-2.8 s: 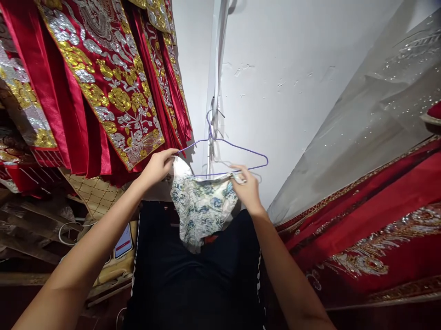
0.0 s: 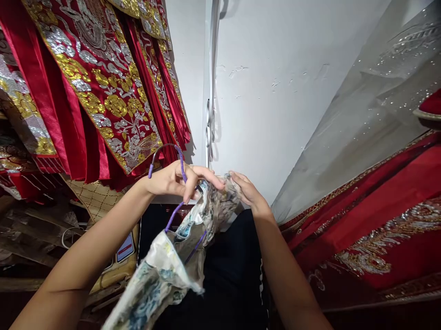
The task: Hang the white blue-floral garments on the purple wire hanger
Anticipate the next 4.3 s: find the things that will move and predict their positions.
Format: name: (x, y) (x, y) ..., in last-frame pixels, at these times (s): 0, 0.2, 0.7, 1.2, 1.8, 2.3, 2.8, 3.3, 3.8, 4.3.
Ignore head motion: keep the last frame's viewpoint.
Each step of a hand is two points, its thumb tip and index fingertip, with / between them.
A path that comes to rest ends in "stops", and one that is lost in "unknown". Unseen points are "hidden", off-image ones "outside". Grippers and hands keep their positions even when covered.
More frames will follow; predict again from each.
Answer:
white blue-floral garment: (186, 246) (201, 223) (213, 188) (210, 191) (200, 199) (198, 196) (202, 195) (206, 192) (208, 198) (203, 192)
purple wire hanger: (183, 209) (208, 172) (216, 137) (205, 141) (207, 154) stops
left hand: (200, 201)/(188, 196) (195, 168)/(201, 164) (181, 184)/(181, 179) (182, 189)/(183, 185) (192, 207)/(188, 198) (192, 207)/(190, 200) (187, 213)/(176, 202) (205, 221)/(205, 227) (203, 190)/(202, 176) (178, 159)/(179, 158)
right hand: (232, 174)/(226, 178) (268, 171)/(258, 178) (270, 165)/(261, 165) (262, 166)/(253, 161) (225, 193)/(221, 200) (200, 209)/(203, 222) (200, 214)/(203, 223) (209, 188)/(208, 193) (210, 171)/(209, 178) (206, 189)/(206, 196)

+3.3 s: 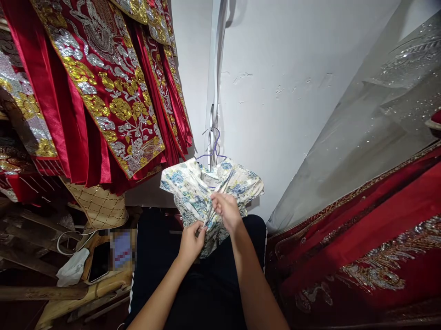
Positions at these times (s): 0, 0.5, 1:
left hand: (207, 227)/(207, 234) (206, 196)/(206, 182) (182, 164)/(183, 163)
right hand: (212, 193)/(211, 199) (214, 177)/(213, 184) (208, 194)/(208, 202)

